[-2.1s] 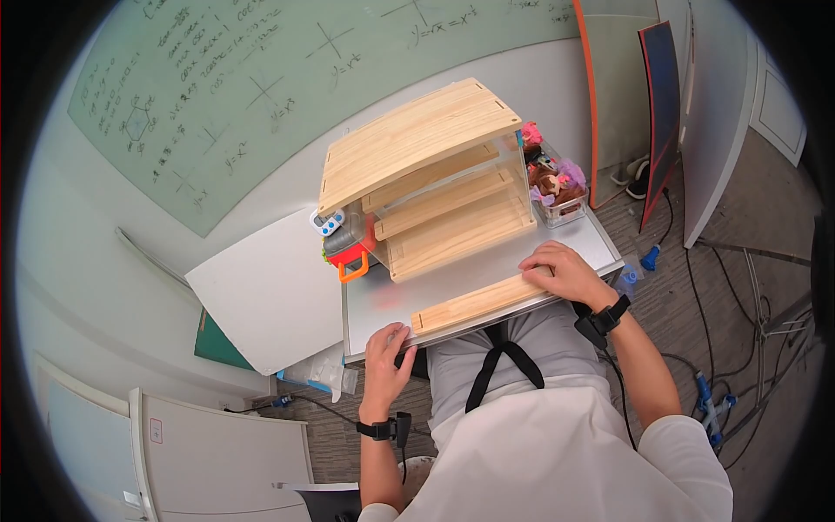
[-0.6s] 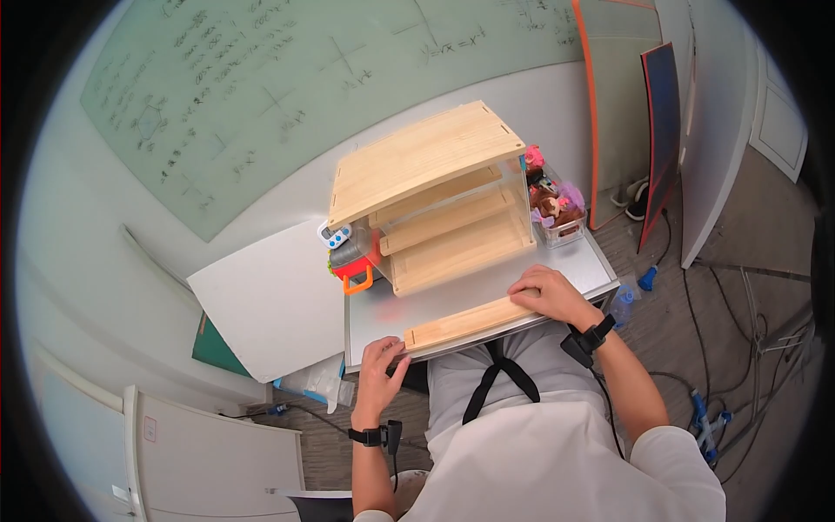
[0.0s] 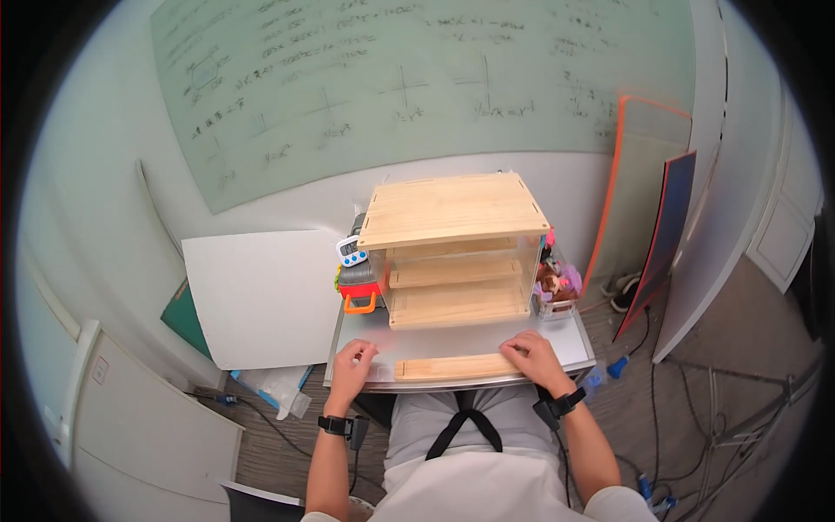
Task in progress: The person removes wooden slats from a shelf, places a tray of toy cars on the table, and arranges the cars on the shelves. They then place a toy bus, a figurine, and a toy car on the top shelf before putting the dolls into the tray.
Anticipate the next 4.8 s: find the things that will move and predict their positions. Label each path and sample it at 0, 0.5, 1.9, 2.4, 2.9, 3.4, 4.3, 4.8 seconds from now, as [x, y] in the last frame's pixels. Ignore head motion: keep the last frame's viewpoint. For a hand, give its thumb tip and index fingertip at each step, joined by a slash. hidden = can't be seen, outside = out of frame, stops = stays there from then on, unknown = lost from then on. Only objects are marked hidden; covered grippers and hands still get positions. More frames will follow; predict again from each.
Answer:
slotted wooden slat: [455, 273] [455, 273] [469, 338] [457, 344] stops
right hand: [506, 351]/[506, 348] [491, 289]/[479, 295] [500, 330]/[482, 338] [465, 354]/[464, 337] [451, 376]/[452, 344] [451, 375]/[452, 343] [465, 236]/[457, 245] [470, 259]/[461, 267]

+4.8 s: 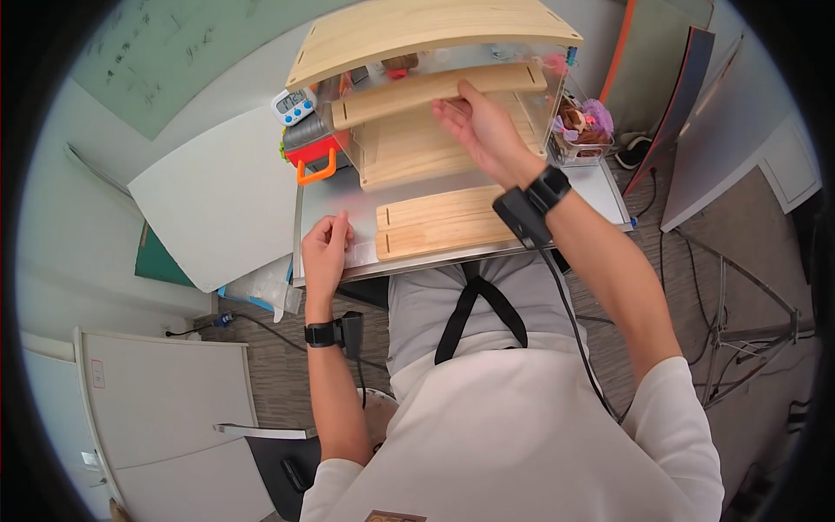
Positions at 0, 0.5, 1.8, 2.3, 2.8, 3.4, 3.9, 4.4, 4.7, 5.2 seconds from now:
slotted wooden slat: [440, 89] [461, 186] [458, 183] [455, 183] [465, 209] stops
clear acrylic support panel: hidden hidden hidden hidden hidden hidden hidden [360, 142] [380, 145] hidden
right hand: [462, 83]/[451, 95] [490, 179]/[472, 190] [459, 232]/[454, 192] [446, 204]/[442, 176] [457, 235]/[445, 199] [486, 173]/[496, 145] [449, 151]/[440, 121] [353, 156]/[352, 120] [374, 152]/[378, 127] [432, 148]/[430, 132]

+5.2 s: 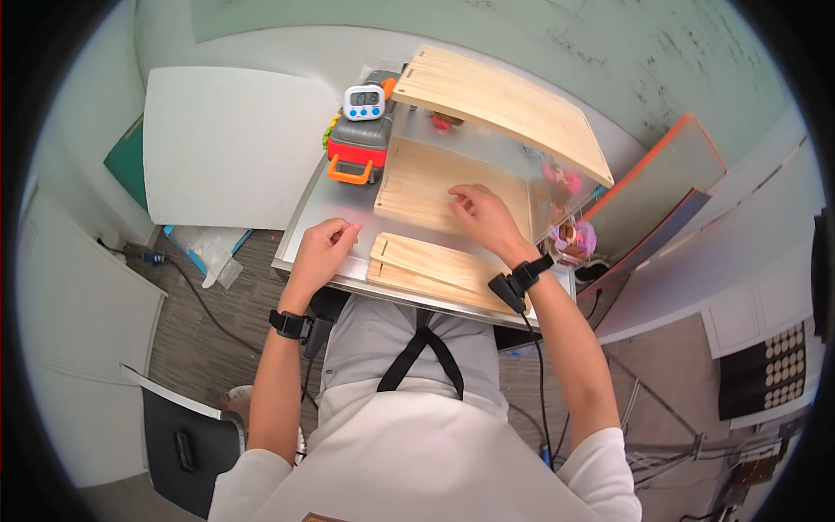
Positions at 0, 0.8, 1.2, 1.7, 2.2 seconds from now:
right hand: [453, 207]/[456, 192] [478, 230]/[490, 208] [472, 230]/[484, 206] [483, 240]/[491, 213] [564, 275]/[554, 288]

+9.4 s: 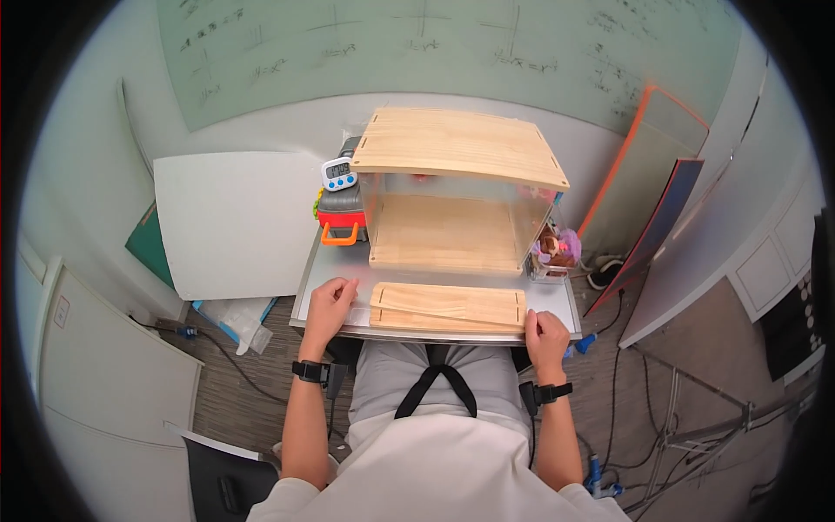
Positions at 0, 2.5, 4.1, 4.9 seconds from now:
left hand: [355, 282]/[352, 296] [419, 299]/[417, 289] [419, 299]/[417, 289] unknown

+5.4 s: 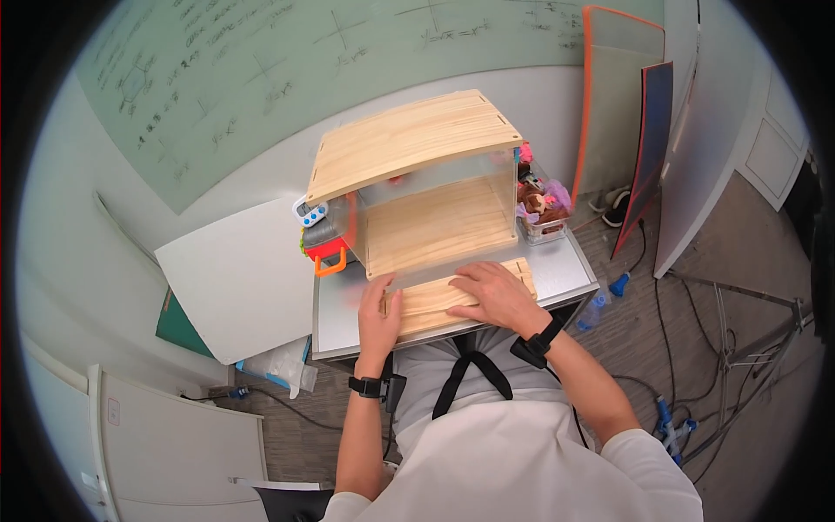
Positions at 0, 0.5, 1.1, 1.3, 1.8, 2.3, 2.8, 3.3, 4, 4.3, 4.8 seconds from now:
slotted wooden slat: [459, 290] [488, 275] [506, 273] [506, 272] [506, 274] [503, 272] [462, 319] [464, 317] [463, 319] [457, 317] [438, 304]
clear acrylic support panel: hidden hidden hidden hidden [389, 243] [410, 340] [396, 338] [400, 336] [397, 340] [398, 338] [373, 329]
left hand: [402, 293]/[397, 279] [386, 284]/[382, 272] [418, 271]/[421, 242] [411, 273]/[419, 248] [397, 266]/[407, 245] [397, 316]/[405, 298] [418, 336]/[411, 299] [422, 340]/[410, 310] [431, 352]/[414, 307] [406, 326]/[410, 308] [361, 305]/[379, 298]
right hand: [454, 309]/[459, 282] [490, 293]/[496, 265] [509, 289]/[516, 259] [508, 288]/[516, 258] [509, 289]/[517, 259] [511, 290]/[516, 257] [491, 342]/[484, 300] [494, 340]/[485, 297] [501, 337]/[489, 295] [497, 337]/[484, 296] [499, 323]/[492, 275]

